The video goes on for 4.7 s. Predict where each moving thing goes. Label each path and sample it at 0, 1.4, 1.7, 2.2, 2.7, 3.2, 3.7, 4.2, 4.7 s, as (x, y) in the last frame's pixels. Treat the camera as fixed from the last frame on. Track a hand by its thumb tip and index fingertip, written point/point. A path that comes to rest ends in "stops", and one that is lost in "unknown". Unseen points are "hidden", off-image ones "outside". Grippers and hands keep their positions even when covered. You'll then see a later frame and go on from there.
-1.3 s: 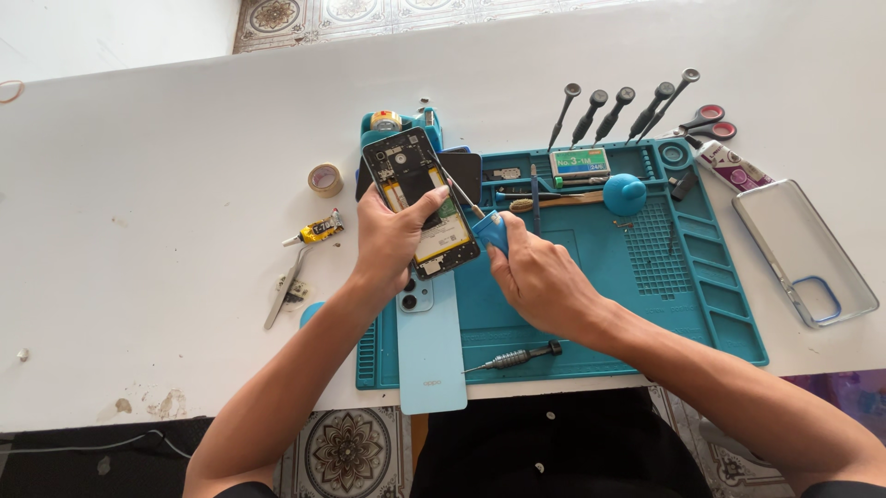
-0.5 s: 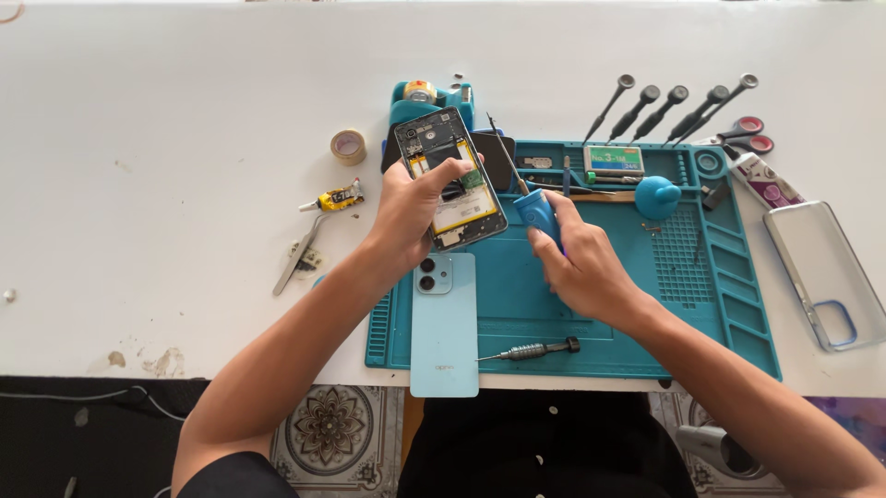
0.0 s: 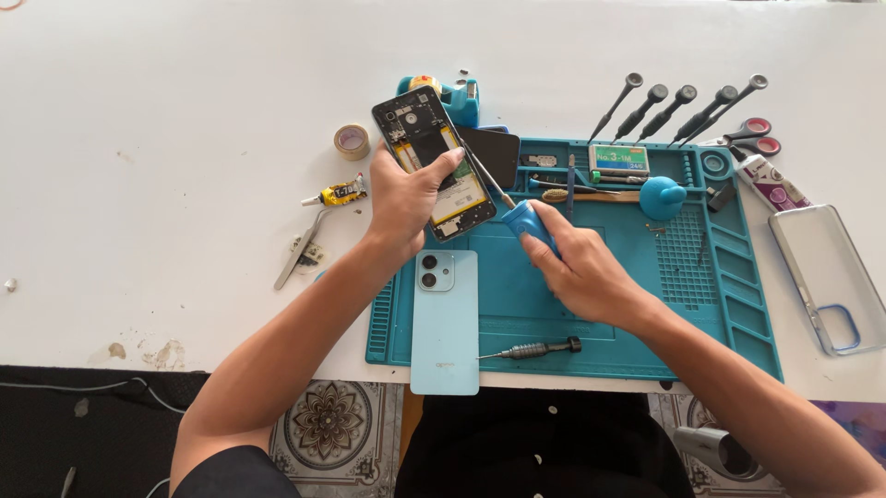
blue electric glue remover tool: (527, 224) (522, 222) (518, 224) (516, 223) (515, 222) (518, 222) (543, 211) (536, 213) (529, 219)
left hand: (459, 151)/(433, 138) (465, 152)/(440, 137) (461, 154)/(446, 145) (461, 150)/(436, 134) (458, 149)/(453, 136) (464, 147)/(462, 134) (471, 147)/(472, 132) (464, 152)/(466, 135) (397, 117)/(444, 126)
right hand: (527, 241)/(526, 207) (516, 240)/(528, 195) (513, 243)/(526, 195) (511, 246)/(526, 196) (510, 243)/(524, 188) (514, 238)/(523, 191) (537, 235)/(534, 195) (537, 235)/(521, 198) (524, 238)/(526, 205)

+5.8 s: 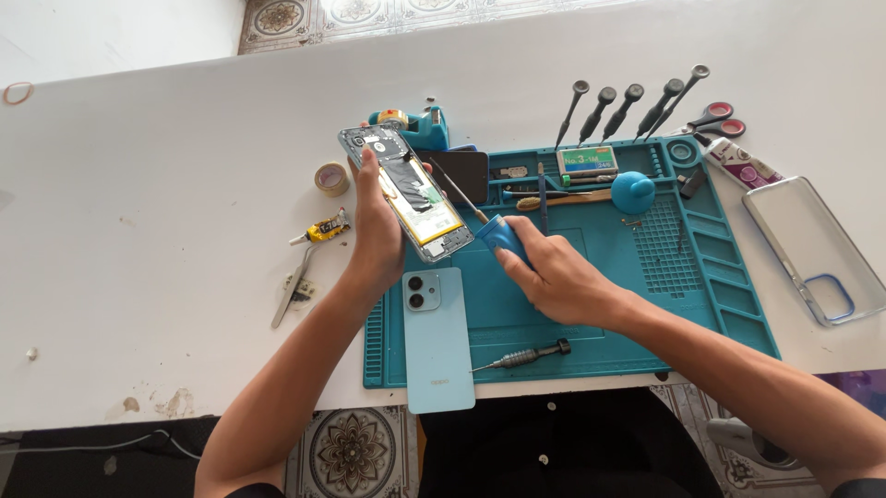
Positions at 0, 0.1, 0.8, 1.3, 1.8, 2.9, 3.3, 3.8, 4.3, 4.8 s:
left hand: (367, 155)/(399, 149) (374, 156)/(392, 142) (408, 181)/(375, 134) (410, 183)/(384, 142) (404, 182)/(397, 148) (404, 181)/(399, 148) (405, 184)/(393, 143) (401, 182)/(394, 144) (404, 184)/(381, 132) (405, 185)/(391, 144)

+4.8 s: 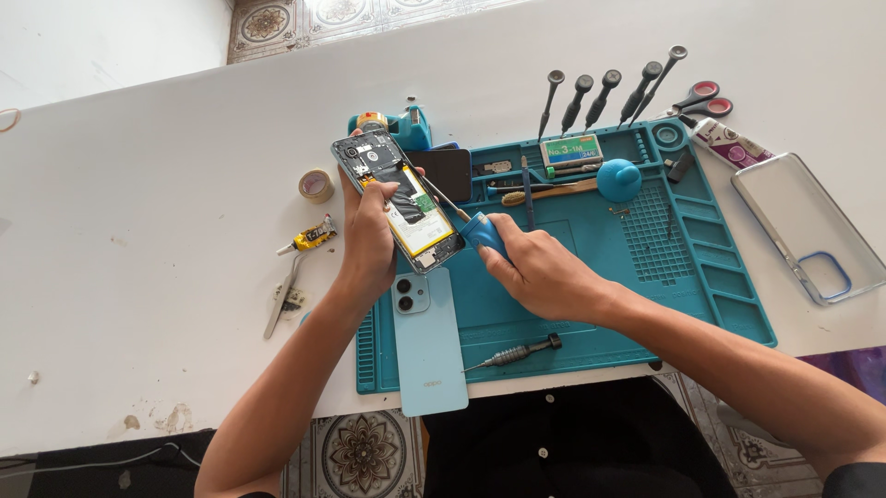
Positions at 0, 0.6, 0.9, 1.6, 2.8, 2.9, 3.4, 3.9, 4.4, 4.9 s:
opened smartphone with exposed battery: (399, 201) (402, 201) (409, 204) (426, 196) (432, 201) (433, 201) (434, 200) (428, 207) (428, 212) (427, 215)
blue electric glue remover tool: (483, 234) (484, 233) (484, 232) (497, 228) stops
left hand: (390, 186)/(374, 145) (394, 183)/(388, 146) (397, 188)/(387, 149) (412, 181)/(393, 137) (417, 186)/(403, 138) (417, 186)/(404, 142) (418, 187)/(409, 142) (412, 190)/(397, 133) (411, 196)/(401, 138) (410, 198)/(402, 140)
right hand: (482, 253)/(484, 231) (484, 252)/(485, 233) (482, 249)/(485, 228) (494, 243)/(494, 220) (497, 243)/(498, 221) stops

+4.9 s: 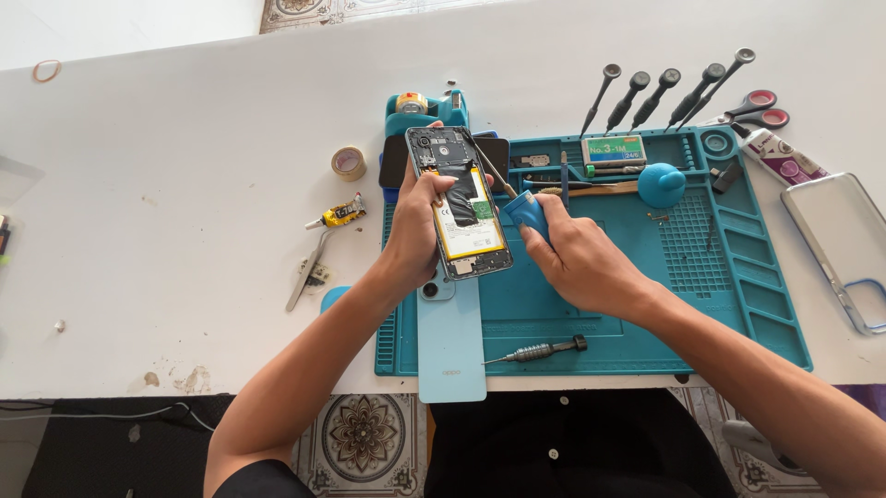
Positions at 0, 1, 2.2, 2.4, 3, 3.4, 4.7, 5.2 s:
left hand: (443, 182)/(439, 122) (435, 175)/(418, 118) (448, 185)/(435, 127) (447, 180)/(428, 120) (437, 177)/(408, 120) (436, 178)/(407, 121) (445, 188)/(430, 127) (445, 187)/(431, 127)

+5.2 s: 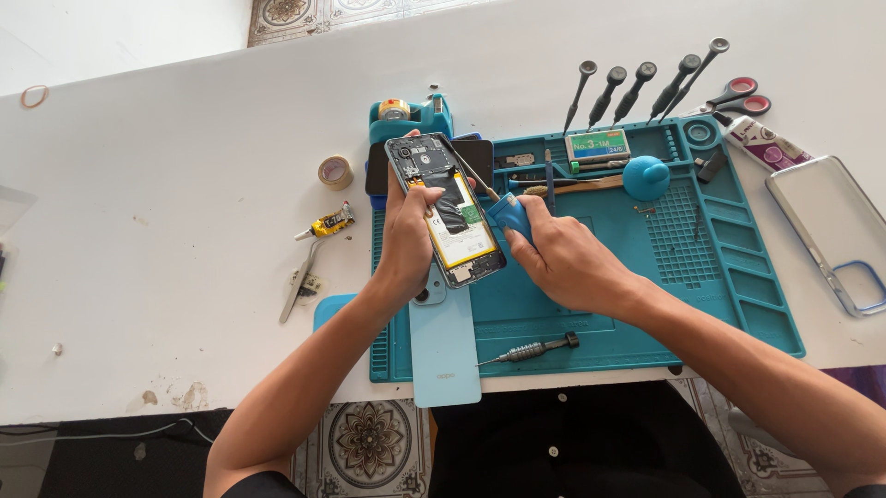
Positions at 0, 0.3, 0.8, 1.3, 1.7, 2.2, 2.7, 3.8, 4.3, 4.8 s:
opened smartphone with exposed battery: (446, 209) (445, 210) (446, 210) (440, 209) (439, 205) (428, 199) (411, 198) (394, 181) (405, 185) (419, 196)
blue electric glue remover tool: (511, 217) (511, 216) (514, 212) (516, 210) (517, 212) (517, 212) (516, 212) (530, 204) (524, 214) (523, 213)
left hand: (430, 190)/(415, 132) (431, 191)/(414, 132) (430, 191)/(420, 133) (427, 190)/(424, 131) (421, 186)/(426, 135) (415, 181)/(428, 127) (402, 174)/(426, 167) (375, 152)/(400, 130) (402, 140)/(413, 142) (409, 155)/(446, 163)
right hand: (508, 234)/(518, 214) (507, 232)/(517, 212) (511, 232)/(523, 205) (512, 231)/(523, 213) (513, 231)/(524, 213) (513, 232)/(524, 215) (513, 233)/(524, 215) (524, 217)/(526, 199) (518, 237)/(512, 215) (521, 224)/(513, 218)

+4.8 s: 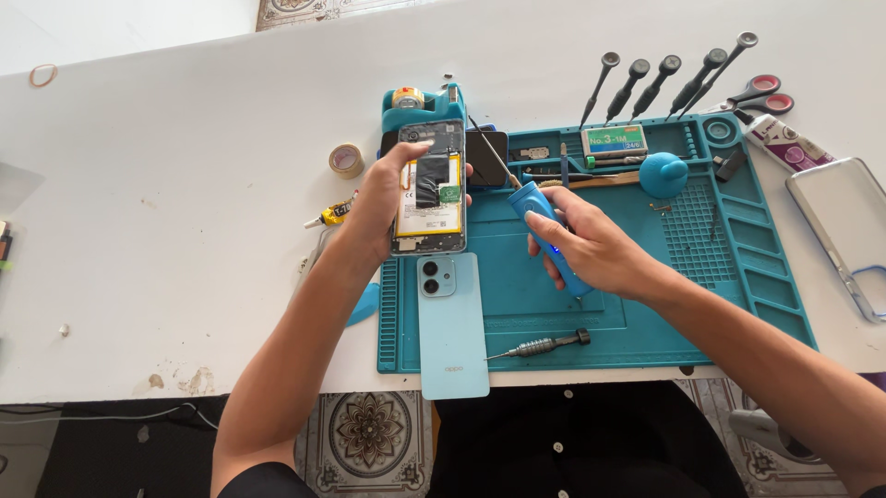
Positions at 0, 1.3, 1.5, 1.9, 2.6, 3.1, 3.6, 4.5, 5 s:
opened smartphone with exposed battery: (431, 187) (430, 187) (434, 190) (420, 200) (416, 204) (405, 207) (398, 207) stops
left hand: (421, 145)/(458, 154) (395, 129)/(454, 141) (416, 136)/(450, 151) (433, 153)/(434, 175) (439, 160)/(437, 177) (432, 163)/(430, 180) stops
right hand: (532, 217)/(524, 211) (532, 220)/(528, 210) (534, 220)/(531, 204) (537, 225)/(541, 198) (532, 227)/(538, 203) (530, 231)/(533, 209) (525, 232)/(534, 222) stops

